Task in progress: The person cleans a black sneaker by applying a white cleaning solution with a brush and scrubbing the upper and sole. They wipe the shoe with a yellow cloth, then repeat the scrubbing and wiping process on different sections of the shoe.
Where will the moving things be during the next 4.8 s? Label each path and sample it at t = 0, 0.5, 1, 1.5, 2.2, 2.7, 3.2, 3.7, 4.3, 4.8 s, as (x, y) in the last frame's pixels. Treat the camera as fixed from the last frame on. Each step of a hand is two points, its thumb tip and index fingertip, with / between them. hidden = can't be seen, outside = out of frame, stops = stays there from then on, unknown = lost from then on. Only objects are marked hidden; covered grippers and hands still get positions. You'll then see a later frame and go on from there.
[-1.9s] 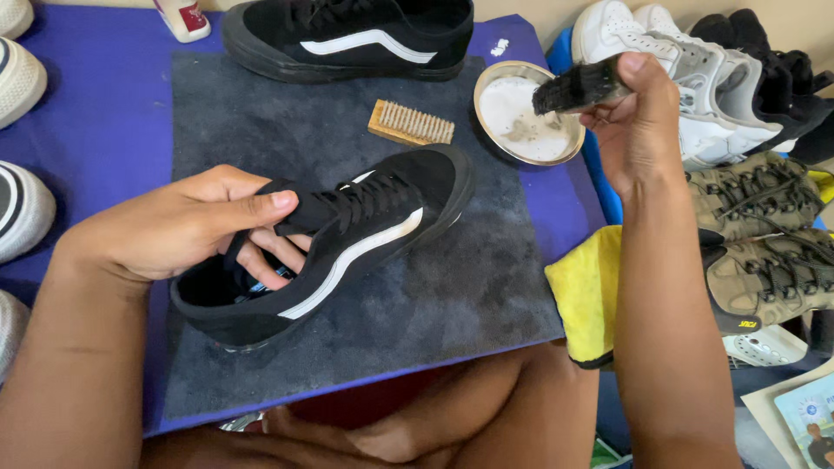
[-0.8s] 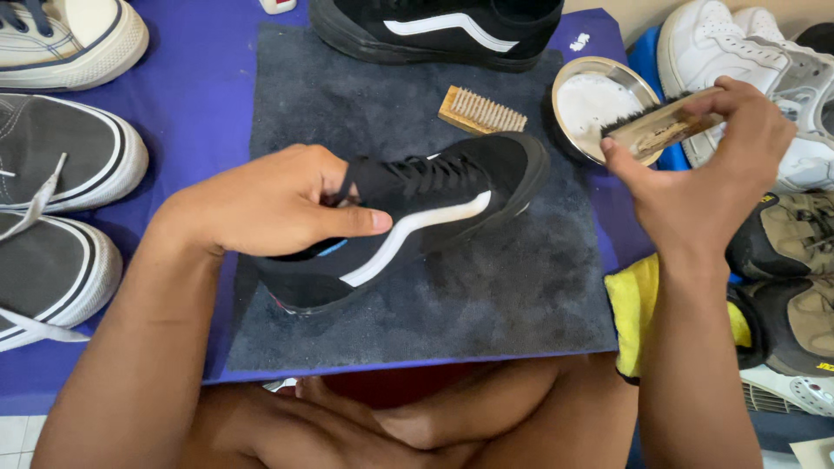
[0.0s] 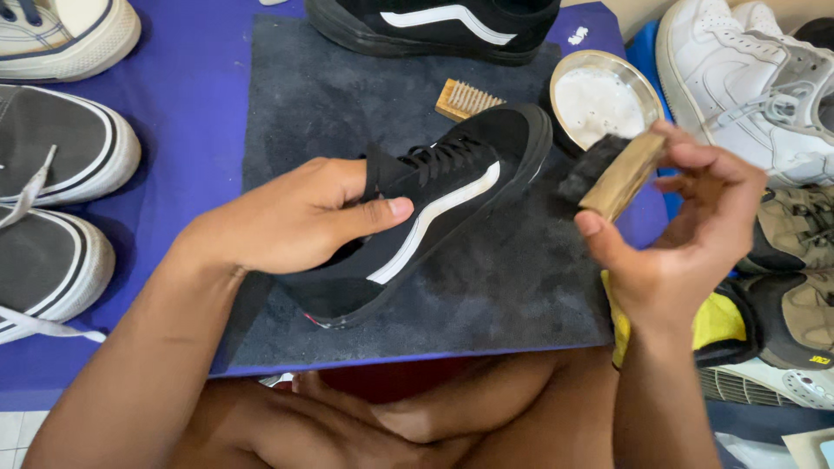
wooden brush with black bristles: (615, 173) (452, 271) (527, 211) (487, 239) (501, 237) (402, 322) (519, 192) (489, 210) (563, 163) (528, 162)
left hand: (405, 209)/(382, 231) (415, 221)/(402, 240) (420, 225)/(389, 250) (408, 209)/(378, 236) (401, 204)/(400, 234) (405, 204)/(393, 236) (408, 208)/(375, 235) (409, 208)/(390, 239) (409, 214)/(383, 243) (413, 217)/(371, 241)
right hand: (586, 211)/(684, 156) (416, 339)/(498, 240) (480, 236)/(574, 194) (437, 298)/(530, 212) (447, 267)/(538, 230) (374, 391)/(433, 310) (479, 212)/(555, 170) (459, 247)/(543, 148) (523, 210)/(599, 142) (512, 203)/(533, 111)

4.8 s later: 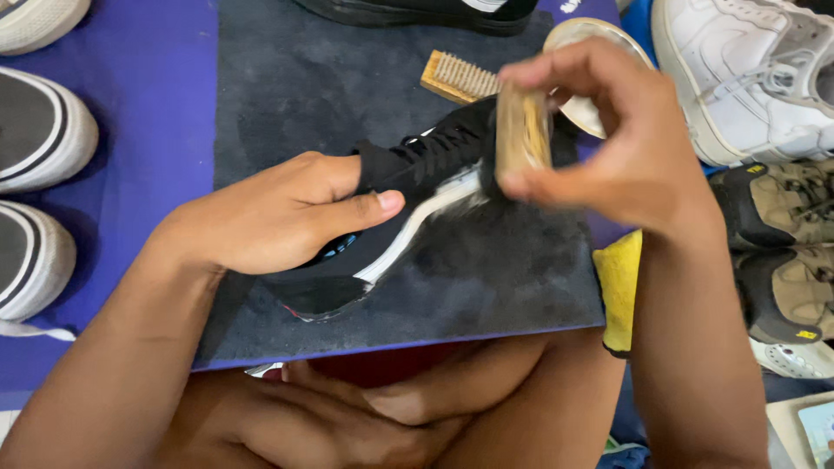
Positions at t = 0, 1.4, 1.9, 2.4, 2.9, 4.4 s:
wooden brush with black bristles: (519, 137) (415, 257) (474, 217) (382, 285) (463, 242) (463, 239)
left hand: (397, 199)/(352, 226) (394, 182)/(348, 226) (406, 184)/(323, 212) (397, 182)/(333, 224) (397, 179)/(322, 209) (395, 181)/(328, 215)
right hand: (502, 182)/(524, 81) (354, 336)/(451, 237) (406, 247)/(515, 224) (324, 343)/(397, 284) (410, 281)/(512, 247) (421, 291)/(507, 227)

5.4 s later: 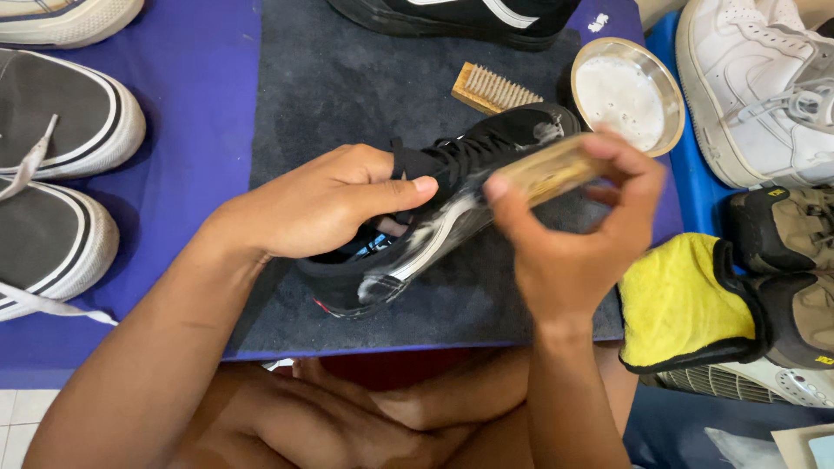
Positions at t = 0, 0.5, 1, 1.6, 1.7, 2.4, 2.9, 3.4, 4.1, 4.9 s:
wooden brush with black bristles: (547, 171) (467, 245) (551, 211) (452, 275) (515, 217) (478, 230) (410, 276) (481, 245) (512, 231) (559, 148)
left hand: (435, 185)/(384, 228) (431, 181)/(386, 227) (426, 175)/(386, 226) (426, 175)/(382, 230) (428, 175)/(397, 222) (431, 176)/(379, 214) (425, 168)/(383, 221) (414, 163)/(383, 200) (424, 179)/(393, 227) (426, 183)/(388, 229)
right hand: (501, 175)/(593, 146) (428, 311)/(524, 214) (496, 233)/(594, 212) (417, 347)/(488, 272) (458, 250)/(536, 237) (416, 255)/(489, 262) (355, 326)/(418, 288) (428, 290)/(507, 265) (475, 295)/(542, 210) (536, 212)/(584, 112)

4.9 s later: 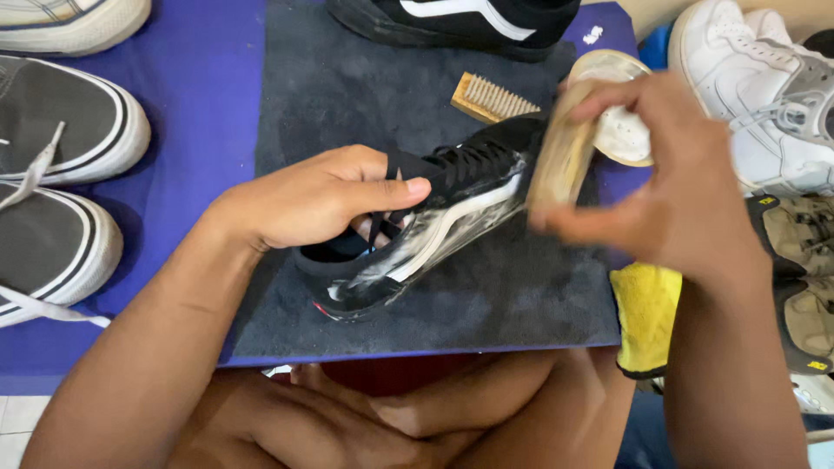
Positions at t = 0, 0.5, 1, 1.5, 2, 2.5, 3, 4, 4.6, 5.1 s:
black sneaker with white stripe: (434, 212) (437, 206) (439, 210) (439, 210) (440, 209) (438, 209) (446, 203) (512, 147) (507, 150) (463, 199)
wooden brush with black bristles: (558, 154) (552, 188) (481, 228) (566, 174) (496, 199) (488, 227) (552, 234) (441, 295) (433, 295) (587, 202)
left hand: (428, 187)/(390, 233) (424, 178)/(380, 214) (428, 187)/(379, 235) (430, 185)/(380, 225) (429, 185)/(388, 236) (424, 183)/(394, 230) (421, 168)/(400, 215) (451, 178)/(398, 216) (453, 179)/(403, 214) (417, 171)/(388, 212)
right hand: (536, 217)/(582, 119) (495, 223)/(575, 181) (454, 285)/(530, 168) (505, 175)/(627, 138) (457, 238)/(541, 145) (421, 275)/(539, 218) (510, 273)/(606, 235) (378, 346)/(475, 301) (378, 353)/(468, 288) (535, 237)/(653, 208)

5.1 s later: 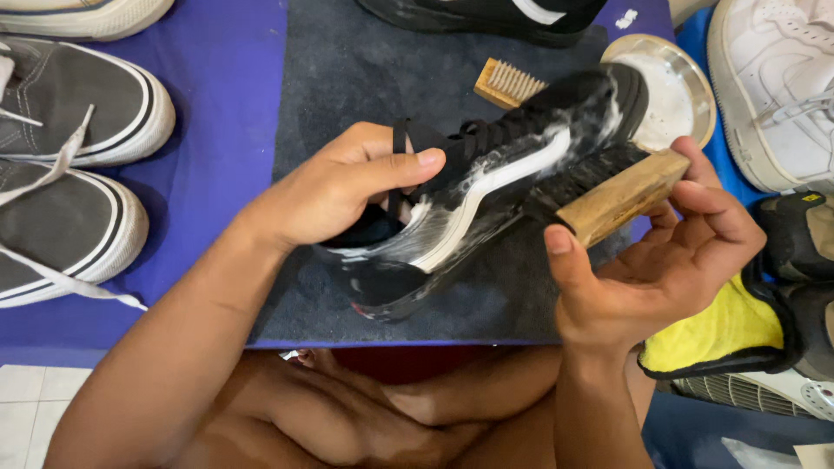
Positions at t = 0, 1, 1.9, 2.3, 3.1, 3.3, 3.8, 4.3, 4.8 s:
black sneaker with white stripe: (485, 189) (472, 211) stops
wooden brush with black bristles: (616, 194) (597, 200) (528, 241) (513, 239) (590, 191) (560, 192) (631, 161) (549, 216) (675, 164)
left hand: (438, 160)/(407, 201) (457, 183)/(417, 226) (458, 187)/(435, 235) (454, 182)/(419, 230) (466, 194)/(407, 223) (466, 198)/(419, 231) (466, 195)/(420, 232) stops
right hand: (560, 230)/(689, 202) (532, 217)/(656, 195) (473, 286)/(592, 225) (454, 304)/(555, 229) (542, 224)/(656, 146) (514, 226)/(591, 134) (565, 171)/(667, 122) (512, 274)/(572, 161) (603, 199)/(708, 138)

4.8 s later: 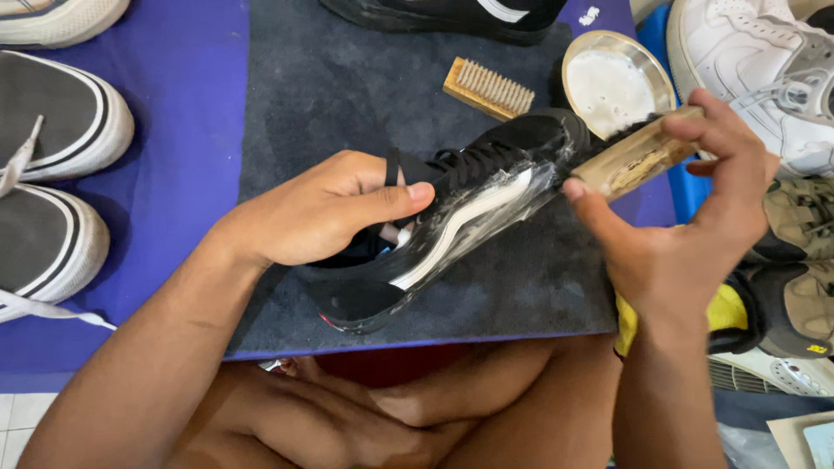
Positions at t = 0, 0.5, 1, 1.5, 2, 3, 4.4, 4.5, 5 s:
wooden brush with black bristles: (633, 155) (562, 177) (589, 198) (534, 245) (462, 295) (535, 244) (492, 261) (456, 283) (608, 179)
right hand: (569, 193)/(663, 129) (528, 236)/(590, 109) (563, 245)/(659, 155) (476, 295)/(579, 251) (403, 351)/(488, 309) (480, 272)/(572, 262) (447, 319)/(525, 260) (419, 363)/(486, 282) (552, 191)/(650, 170)

